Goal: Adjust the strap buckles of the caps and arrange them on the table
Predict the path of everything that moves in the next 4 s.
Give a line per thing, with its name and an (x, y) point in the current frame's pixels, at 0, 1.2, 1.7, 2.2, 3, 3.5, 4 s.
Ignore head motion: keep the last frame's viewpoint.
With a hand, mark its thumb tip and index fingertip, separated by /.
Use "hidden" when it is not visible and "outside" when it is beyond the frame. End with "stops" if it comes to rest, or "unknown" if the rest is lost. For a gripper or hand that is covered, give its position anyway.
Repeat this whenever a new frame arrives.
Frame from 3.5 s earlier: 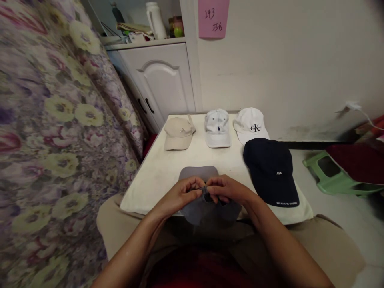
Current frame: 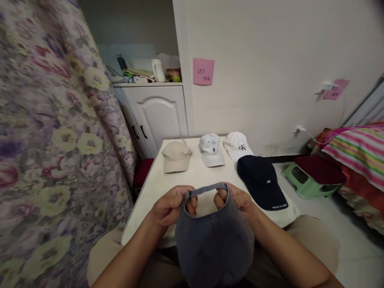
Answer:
gray Always baseball cap: (214, 238) (209, 213) (208, 210) (208, 208) (209, 213) (209, 216) (209, 218)
left hand: (181, 200)/(192, 202) (190, 183)/(192, 182) (189, 186)/(196, 190) (188, 185)/(195, 184) (190, 188)/(193, 186) stops
right hand: (234, 207)/(227, 200) (219, 182)/(216, 180) unknown

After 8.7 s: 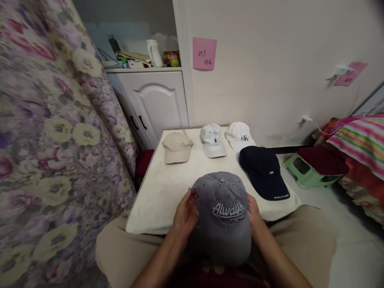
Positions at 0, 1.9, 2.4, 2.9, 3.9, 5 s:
gray Always baseball cap: (221, 216) (225, 175) (226, 178) stops
right hand: (237, 190)/(231, 193) (243, 188)/(243, 181) (247, 192)/(246, 185) (247, 195)/(246, 188) (252, 206)/(249, 200) (239, 214)/(233, 207)

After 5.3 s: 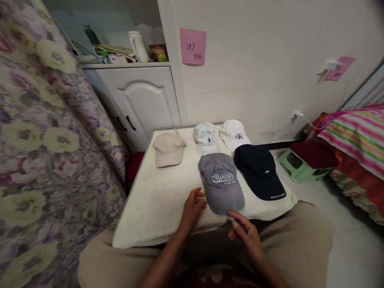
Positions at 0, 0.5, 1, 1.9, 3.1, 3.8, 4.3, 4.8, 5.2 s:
beige baseball cap: (169, 149) (169, 149) (169, 149) hidden (158, 228) (153, 222) (171, 251) (174, 266) (160, 216)
left hand: (204, 200)/(201, 190) (189, 192)/(186, 186) (168, 173)/(165, 170) unknown
right hand: (233, 221)/(228, 213) (215, 238)/(211, 239) (180, 224)/(176, 227) (181, 212)/(183, 210) (186, 215)/(183, 209) (193, 192)/(184, 186) (207, 225)/(199, 221) (210, 229)/(204, 222) (190, 183)/(190, 179)

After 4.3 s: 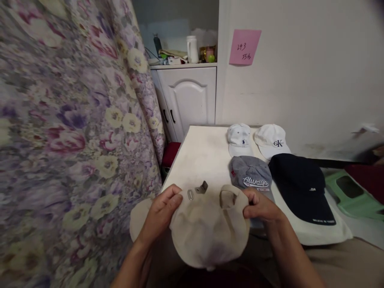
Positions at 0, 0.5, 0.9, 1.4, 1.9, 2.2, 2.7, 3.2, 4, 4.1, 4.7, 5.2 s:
beige baseball cap: (210, 226) (215, 239) (206, 194) (215, 225) (217, 232) (215, 233) (215, 232) (213, 229) (205, 233) stops
left hand: (180, 195)/(179, 203) (196, 223)/(197, 218) (185, 168)/(184, 171) (201, 205)/(203, 211) (213, 208)/(209, 218) (211, 207)/(209, 216) (208, 208)/(209, 215) (197, 208)/(197, 213) (196, 217)/(195, 217) (195, 216)/(194, 218) (195, 213)/(195, 215) (196, 212)/(195, 214)
right hand: (243, 216)/(234, 211) (247, 220)/(239, 213) (234, 173)/(233, 170) (237, 206)/(236, 205) (220, 213)/(220, 207) (212, 216)/(212, 206) (213, 210)/(211, 201) (234, 182)/(224, 183) (209, 204)/(210, 215) (207, 208)/(208, 217) (204, 212)/(205, 220) (204, 212)/(206, 220)

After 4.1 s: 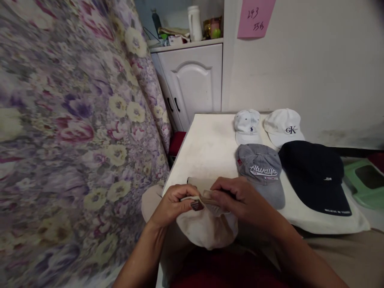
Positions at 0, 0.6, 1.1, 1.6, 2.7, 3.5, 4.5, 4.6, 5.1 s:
left hand: (198, 202)/(198, 204) (198, 199)/(198, 201) (200, 199)/(199, 200) (201, 198)/(200, 199) (204, 199)/(201, 200) (208, 199)/(203, 200) (210, 200)/(205, 202) stops
right hand: (210, 195)/(211, 204) (207, 198)/(208, 206) (207, 199)/(210, 206) (208, 199)/(211, 205) (208, 199)/(211, 204) (210, 199)/(213, 203) (214, 201)/(215, 205) (214, 202)/(215, 205) (217, 203)/(217, 206)

